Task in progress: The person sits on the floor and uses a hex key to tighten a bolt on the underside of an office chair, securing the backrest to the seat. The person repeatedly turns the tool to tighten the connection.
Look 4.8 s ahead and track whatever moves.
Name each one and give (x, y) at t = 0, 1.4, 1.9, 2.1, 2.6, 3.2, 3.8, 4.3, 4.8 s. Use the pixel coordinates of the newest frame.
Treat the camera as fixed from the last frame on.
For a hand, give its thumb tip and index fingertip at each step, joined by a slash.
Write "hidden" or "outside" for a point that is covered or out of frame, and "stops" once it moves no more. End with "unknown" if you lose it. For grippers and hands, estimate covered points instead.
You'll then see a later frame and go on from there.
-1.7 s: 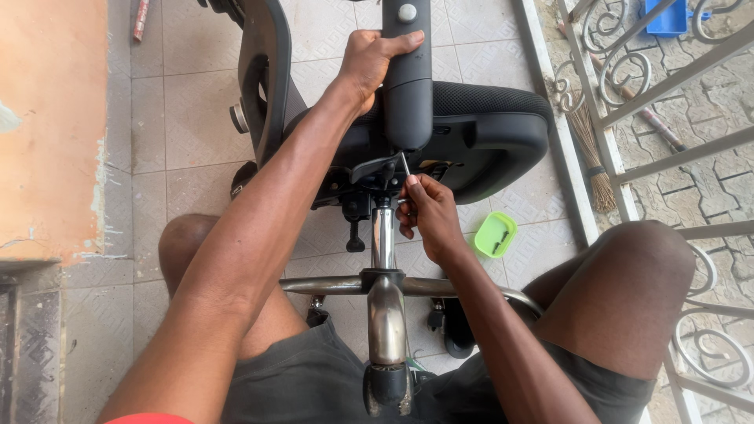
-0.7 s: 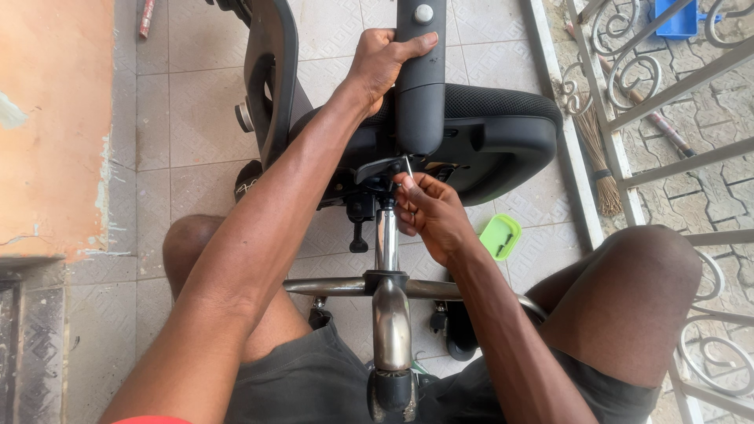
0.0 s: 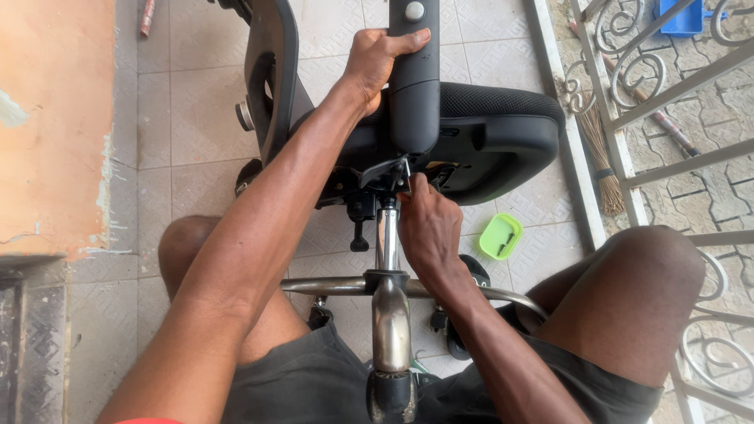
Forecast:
right hand: (406, 190)/(414, 191) (405, 172)/(394, 184) (388, 187)/(397, 188) (394, 193)/(409, 191) (414, 186)/(396, 189) (401, 191)/(405, 200) (415, 166)/(389, 182) (390, 180)/(397, 189) (404, 195)/(415, 186)

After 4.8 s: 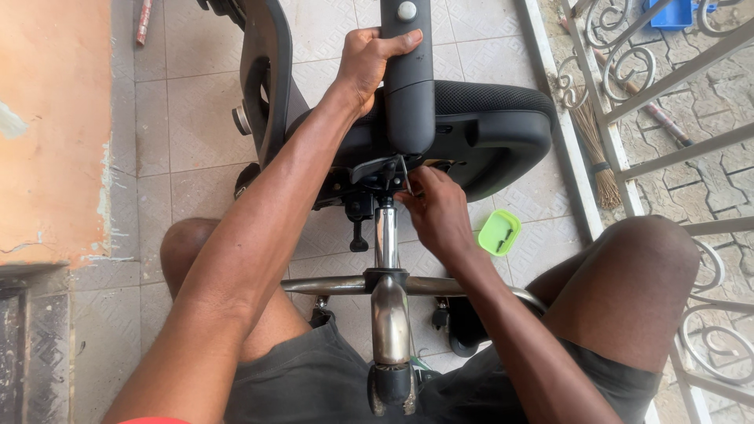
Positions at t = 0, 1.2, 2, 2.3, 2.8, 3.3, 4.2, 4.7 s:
black chair armrest with grey button: (409, 74) (410, 77) (422, 85) (396, 84) (395, 75) (399, 75) (406, 75) (409, 75)
left hand: (416, 45)/(411, 53) (416, 45)/(411, 54) (433, 56)/(424, 58) (396, 42)/(404, 53) (393, 35)/(401, 46) (402, 34)/(406, 51) (410, 40)/(410, 55) (411, 40)/(409, 53)
right hand: (400, 195)/(411, 186) (392, 187)/(389, 199) (412, 179)/(406, 190) (411, 178)/(399, 191) (410, 172)/(401, 185) (403, 180)/(409, 184) (407, 165)/(404, 184) (410, 158)/(404, 181)

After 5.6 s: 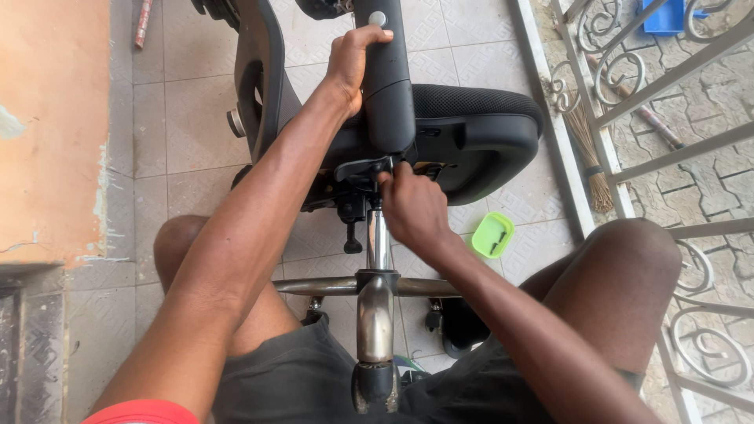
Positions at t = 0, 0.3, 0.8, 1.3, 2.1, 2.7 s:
left hand: (388, 36)/(393, 47) (389, 36)/(396, 47) (389, 35)/(394, 46) (387, 36)/(393, 49) (402, 43)/(402, 61) (399, 25)/(404, 47)
right hand: (388, 172)/(396, 190) (402, 170)/(397, 187) (399, 168)/(410, 183) (404, 180)/(411, 190) (401, 176)/(394, 197) (402, 163)/(404, 183)

